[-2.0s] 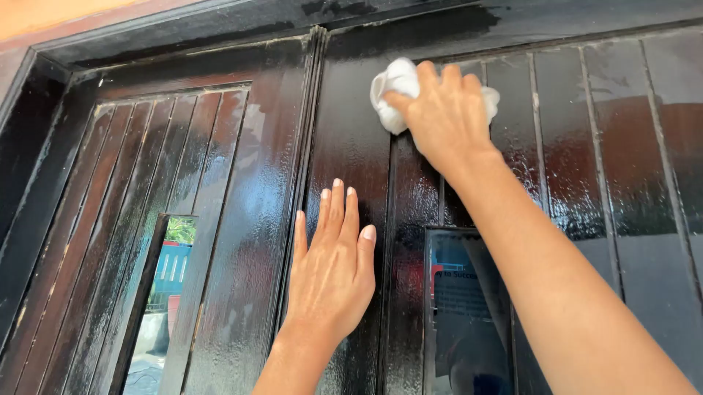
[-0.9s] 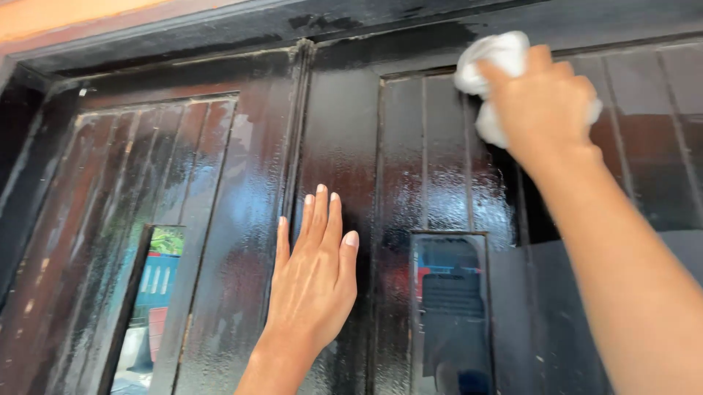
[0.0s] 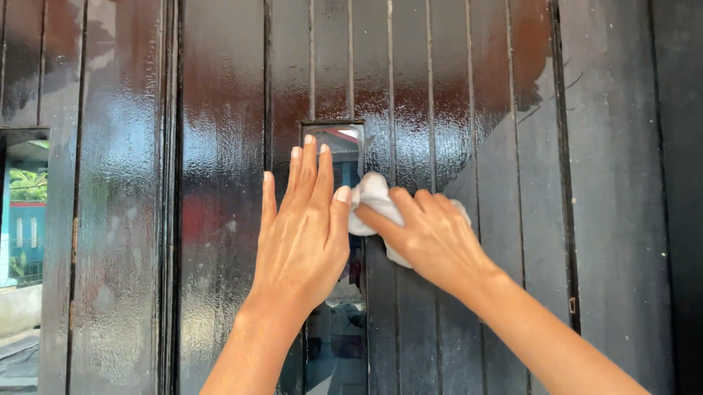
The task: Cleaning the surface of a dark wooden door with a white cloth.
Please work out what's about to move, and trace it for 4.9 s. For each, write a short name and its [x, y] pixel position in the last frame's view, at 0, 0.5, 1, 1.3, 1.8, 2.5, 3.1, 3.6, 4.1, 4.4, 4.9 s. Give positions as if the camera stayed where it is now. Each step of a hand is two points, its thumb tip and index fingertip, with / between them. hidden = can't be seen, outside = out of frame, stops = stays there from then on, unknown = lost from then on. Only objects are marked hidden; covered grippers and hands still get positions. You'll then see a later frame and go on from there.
white cloth: [387, 208] [382, 100] [365, 202] [360, 259] [374, 180] outside outside outside outside outside outside
left hand: [342, 192]/[318, 150] [319, 210]/[292, 166] [325, 216]/[296, 176] [325, 218]/[294, 177] [325, 201]/[293, 155] [330, 117]/[294, 70] [305, 94]/[267, 51] [297, 100]/[261, 57] [301, 86]/[266, 39] [326, 67]/[293, 18] [371, 65]/[337, 17]
right hand: [393, 227]/[361, 208] [382, 120]/[360, 94] [375, 216]/[345, 195] [376, 278]/[344, 255] [387, 198]/[361, 183] outside outside outside outside outside outside

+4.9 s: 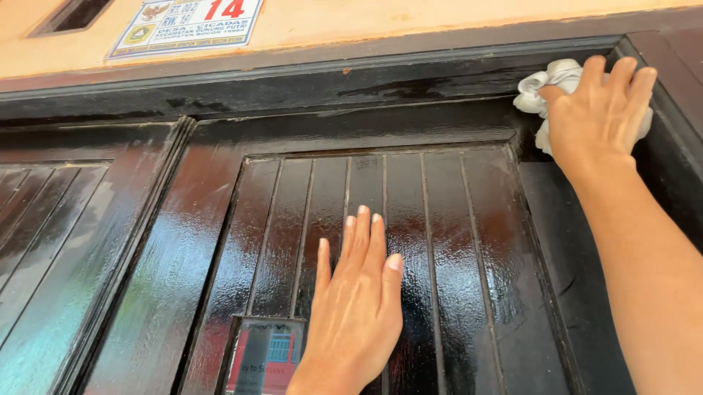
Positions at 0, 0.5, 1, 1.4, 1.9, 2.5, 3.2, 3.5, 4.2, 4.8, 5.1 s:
white cloth: [566, 93] [567, 152] [575, 244] [593, 332] [535, 181] [509, 189] [554, 341] outside [564, 309] [507, 290] [503, 372]
left hand: [392, 258]/[370, 218] [394, 305]/[373, 256] [397, 351]/[378, 298] [416, 356]/[392, 301] [410, 320]/[386, 266] [391, 349]/[367, 293] outside/[361, 343] outside/[364, 369] outside outside outside
right hand: [565, 106]/[550, 96] [554, 164]/[571, 154] [556, 264]/[564, 230] [578, 352]/[575, 308] [531, 196]/[525, 173] [501, 204]/[493, 184] [532, 368]/[525, 323] outside [540, 321]/[530, 286] [477, 304]/[467, 274] outside/[452, 359]

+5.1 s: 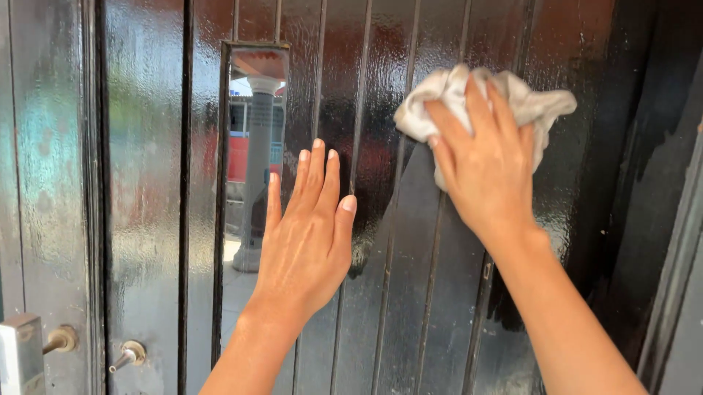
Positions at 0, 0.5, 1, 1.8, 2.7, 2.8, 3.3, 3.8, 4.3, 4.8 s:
white cloth: [475, 110] [438, 294] [464, 127] [412, 317] [469, 388] [476, 391] [553, 131] [524, 301] [509, 362] [586, 393]
left hand: [345, 198]/[327, 152] [349, 219]/[331, 173] [337, 230]/[320, 184] [345, 247]/[328, 201] [350, 261]/[337, 218] [350, 264]/[336, 222] [345, 270]/[334, 228] [346, 275]/[335, 233] [352, 284]/[340, 240] [355, 285]/[343, 242]
right hand: [432, 139]/[431, 103] [423, 314]/[417, 308] [431, 150]/[424, 120] [401, 344]/[389, 334] outside/[455, 392] outside/[474, 374] [541, 143]/[551, 110] [505, 318]/[518, 292] [499, 378]/[495, 363] outside/[546, 370]

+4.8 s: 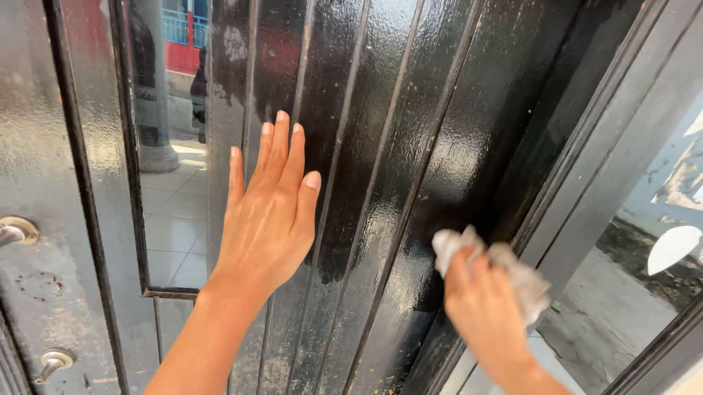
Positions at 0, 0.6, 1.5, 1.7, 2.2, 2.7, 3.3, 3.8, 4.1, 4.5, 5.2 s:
white cloth: [491, 269] [524, 216] outside outside outside outside outside outside outside outside outside
left hand: [309, 175]/[294, 126] [304, 156]/[290, 105] [315, 86]/[302, 29] [310, 81]/[295, 20] [301, 51]/outside [292, 78]/[275, 7] [285, 102]/[274, 39] [298, 73]/[285, 9] [291, 81]/[279, 18] [302, 45]/outside [302, 32]/outside
right hand: [467, 285]/[464, 255] [493, 242]/[485, 227] outside outside outside outside outside outside outside outside outside

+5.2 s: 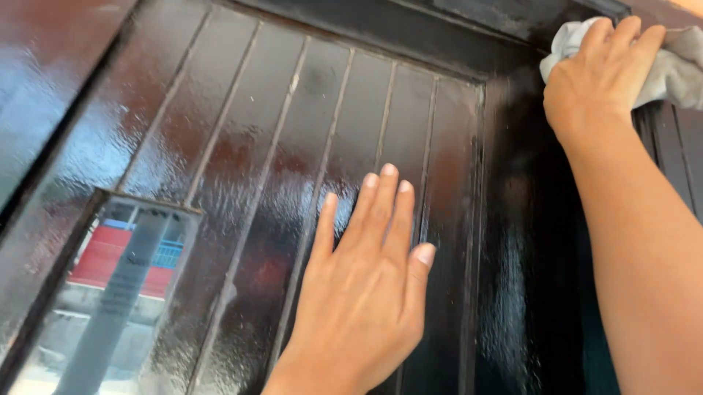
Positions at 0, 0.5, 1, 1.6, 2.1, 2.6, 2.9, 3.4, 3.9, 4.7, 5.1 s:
white cloth: [626, 60] [630, 173] [617, 289] outside outside outside outside outside outside outside outside
left hand: [424, 250]/[399, 186] [434, 298]/[405, 231] [429, 394]/[396, 307] outside outside outside outside outside outside outside unknown
right hand: [575, 81]/[591, 70] [553, 172]/[555, 161] [570, 303]/[566, 286] outside outside outside outside outside outside outside outside

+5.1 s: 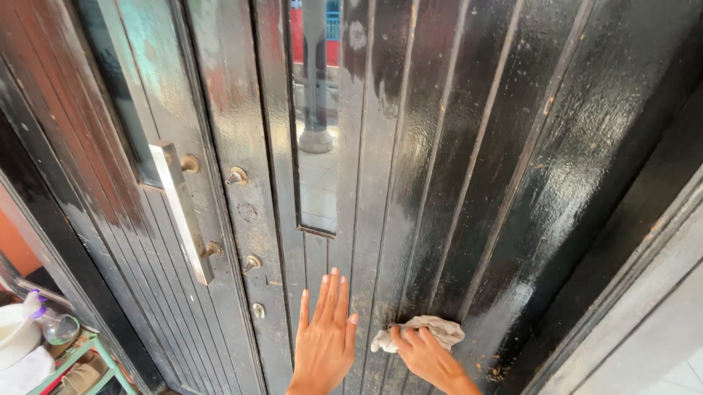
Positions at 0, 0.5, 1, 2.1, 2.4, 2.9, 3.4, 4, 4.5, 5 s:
white cloth: [420, 332] [447, 149] [389, 313] [385, 247] [388, 268] [410, 207] [401, 336] [459, 265] [436, 379] [534, 278]
left hand: [351, 315]/[340, 279] [343, 304]/[330, 269] [334, 300]/[320, 265] [321, 298]/[307, 265] [319, 300]/[304, 266] [316, 304]/[303, 270] [331, 312]/[320, 276] [353, 331]/[340, 293] [357, 346]/[343, 308] [375, 344]/[361, 306]
right hand: [409, 348]/[403, 331] [434, 166]/[442, 140] [377, 325]/[372, 306] [368, 261]/[363, 250] [379, 276]/[374, 268] [397, 216]/[403, 205] [393, 352]/[386, 336] [442, 277]/[461, 260] [439, 393]/[424, 376] [537, 295]/[532, 280]

